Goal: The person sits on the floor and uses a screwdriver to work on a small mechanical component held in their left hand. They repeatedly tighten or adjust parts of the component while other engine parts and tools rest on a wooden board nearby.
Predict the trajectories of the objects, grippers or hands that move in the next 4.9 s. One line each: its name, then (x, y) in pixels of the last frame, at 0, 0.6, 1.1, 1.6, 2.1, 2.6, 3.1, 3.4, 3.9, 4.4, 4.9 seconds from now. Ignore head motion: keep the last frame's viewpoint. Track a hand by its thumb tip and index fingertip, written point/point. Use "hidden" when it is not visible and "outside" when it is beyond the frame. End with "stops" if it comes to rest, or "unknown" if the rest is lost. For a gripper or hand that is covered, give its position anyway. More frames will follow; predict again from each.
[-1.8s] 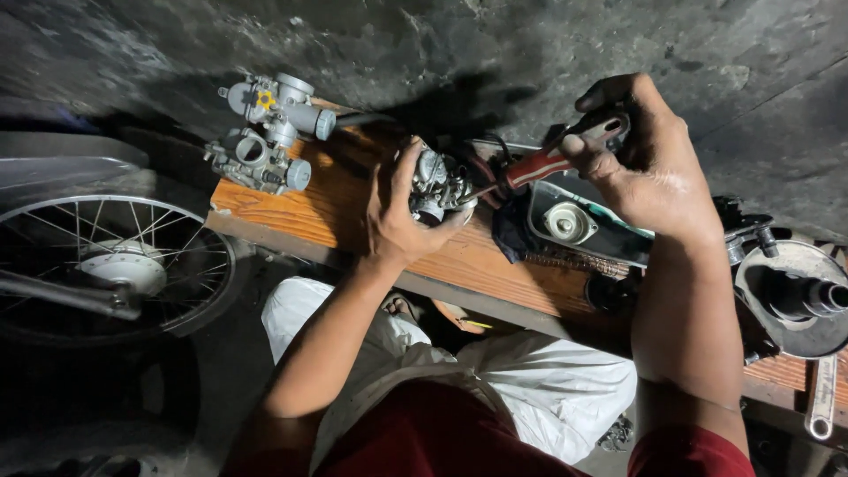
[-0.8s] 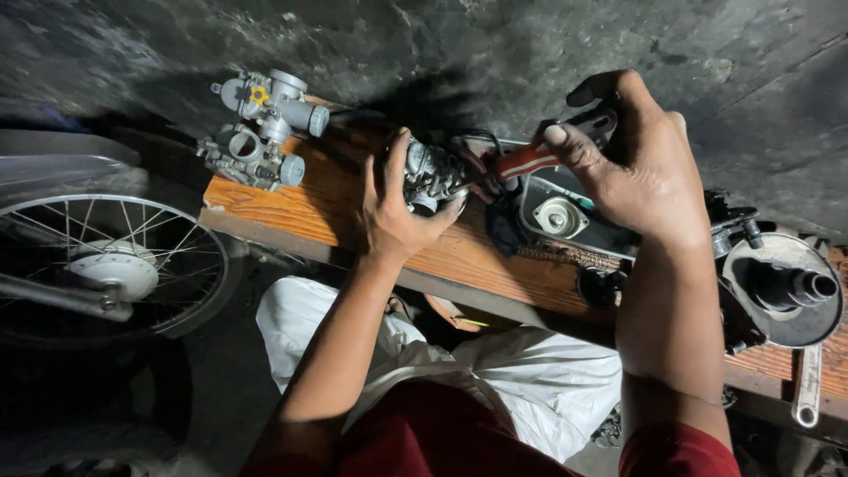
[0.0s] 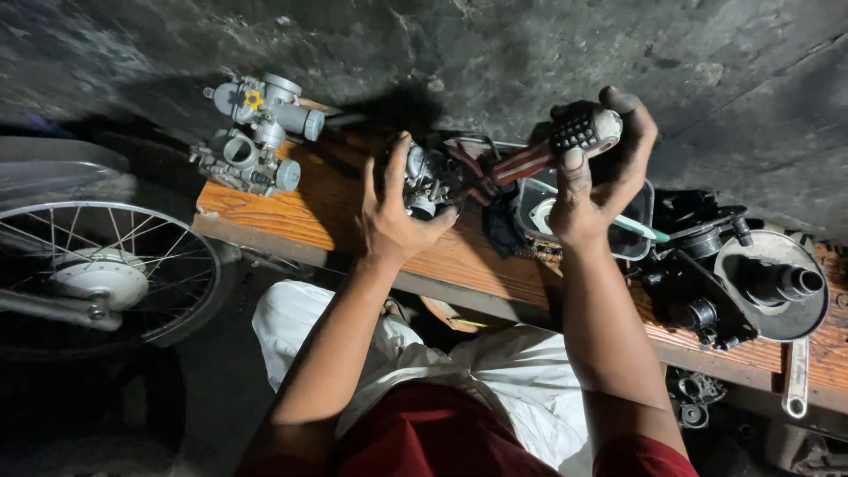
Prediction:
right hand: (569, 149)/(613, 94) (582, 166)/(615, 103) (557, 173)/(630, 114) (556, 180)/(631, 123) (555, 172)/(643, 118) (547, 168)/(641, 110) (549, 176)/(652, 111) (551, 175)/(631, 117) (550, 174)/(636, 120) (566, 177)/(639, 125) (572, 177)/(645, 122)

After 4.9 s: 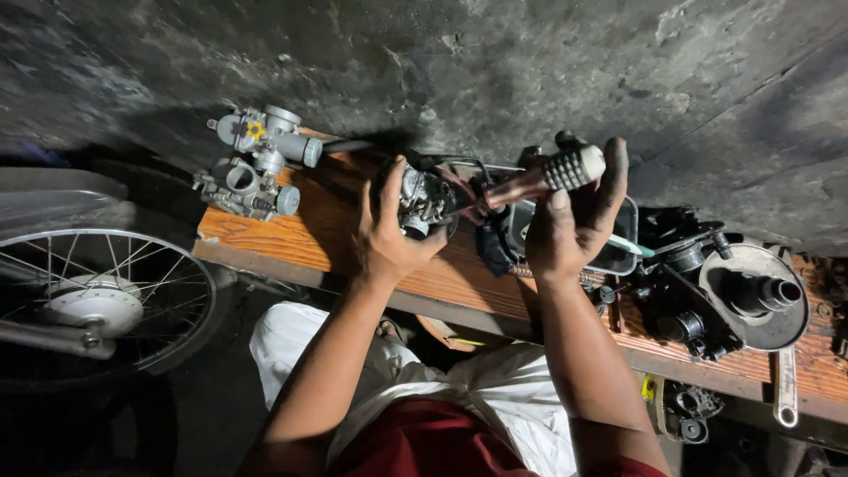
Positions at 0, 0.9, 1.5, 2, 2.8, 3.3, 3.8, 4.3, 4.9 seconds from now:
right hand: (559, 194)/(625, 142) (558, 192)/(623, 143) (560, 194)/(619, 140) (549, 193)/(623, 144) (546, 194)/(625, 136) stops

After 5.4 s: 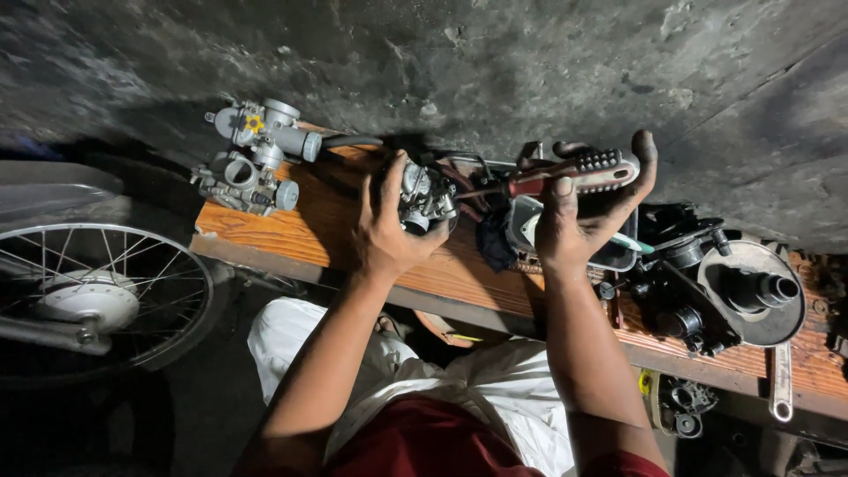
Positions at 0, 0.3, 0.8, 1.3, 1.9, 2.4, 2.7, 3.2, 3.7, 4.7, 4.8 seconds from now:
right hand: (564, 181)/(653, 140) (562, 180)/(647, 139) (557, 179)/(642, 145) (551, 177)/(629, 144) (555, 193)/(631, 140) (615, 183)/(626, 131) (637, 163)/(606, 137) (640, 133)/(613, 131) (651, 138)/(623, 133) (632, 142)/(603, 135) (635, 149)/(603, 128)

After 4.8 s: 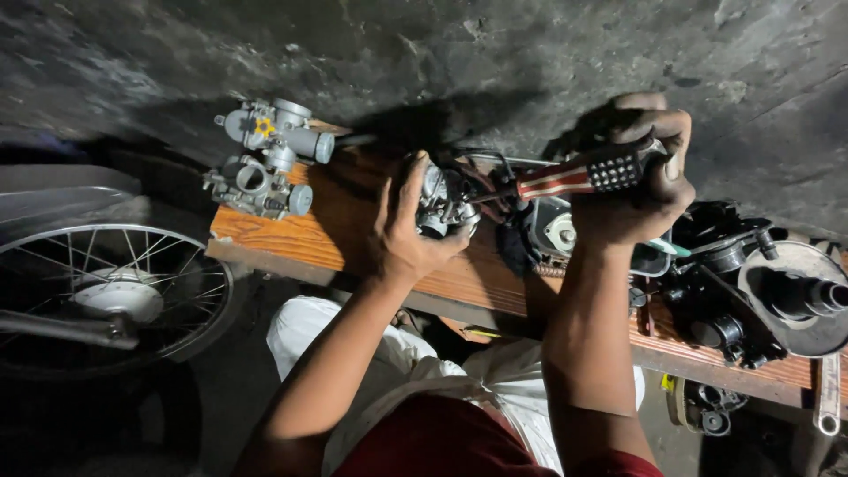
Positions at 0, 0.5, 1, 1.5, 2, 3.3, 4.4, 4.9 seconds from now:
screwdriver with stars-and-stripes handle: (558, 182) (562, 182) (567, 186) (569, 186) (567, 166) stops
right hand: (667, 166)/(631, 141) (663, 162)/(656, 133) (659, 170)/(661, 151) (690, 160)/(653, 154) (635, 166)/(686, 92) (623, 157)/(658, 115) (632, 177)/(670, 109) (637, 164)/(673, 102)

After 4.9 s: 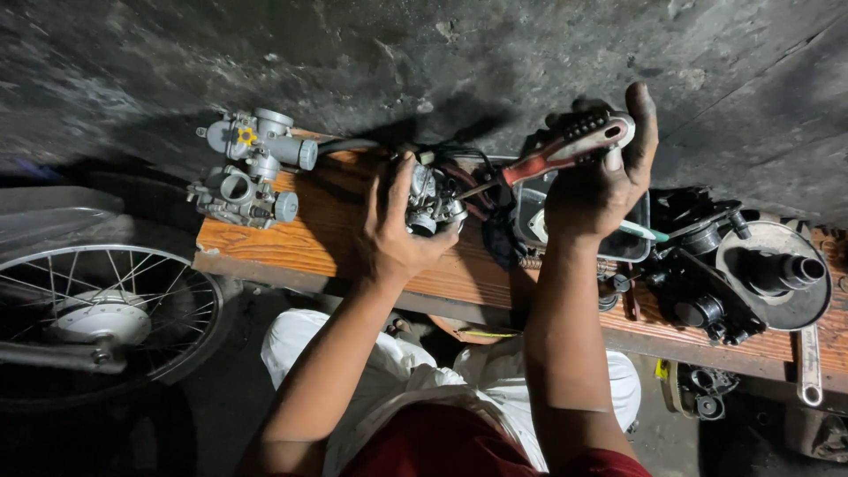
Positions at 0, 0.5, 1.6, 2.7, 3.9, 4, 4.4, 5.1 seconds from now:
right hand: (610, 148)/(640, 89) (606, 154)/(637, 97) (581, 149)/(640, 102) (593, 146)/(636, 94) (583, 152)/(645, 93) (593, 155)/(637, 102) (598, 149)/(636, 99) (597, 148)/(632, 93)

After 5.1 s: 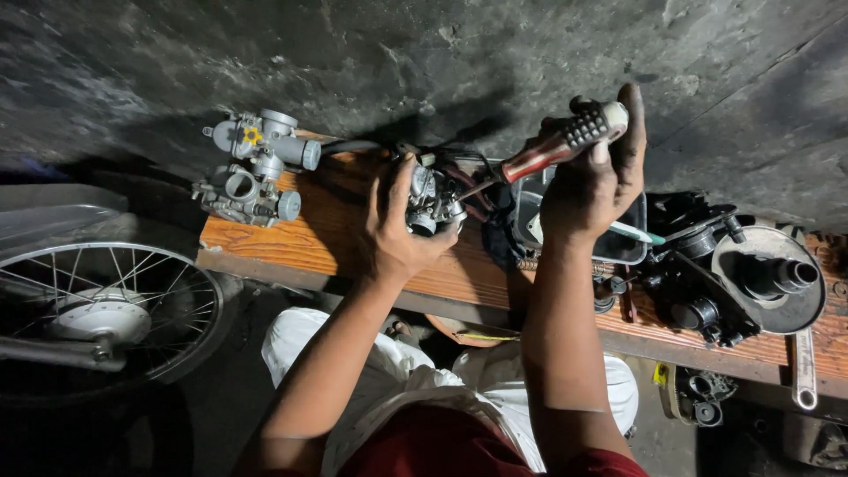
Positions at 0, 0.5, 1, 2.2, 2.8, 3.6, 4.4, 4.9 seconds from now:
right hand: (598, 147)/(632, 93) (609, 154)/(636, 97) (585, 148)/(635, 103) (580, 139)/(635, 96) (605, 142)/(641, 88) (599, 137)/(639, 83) (598, 141)/(636, 86) (609, 140)/(633, 92)

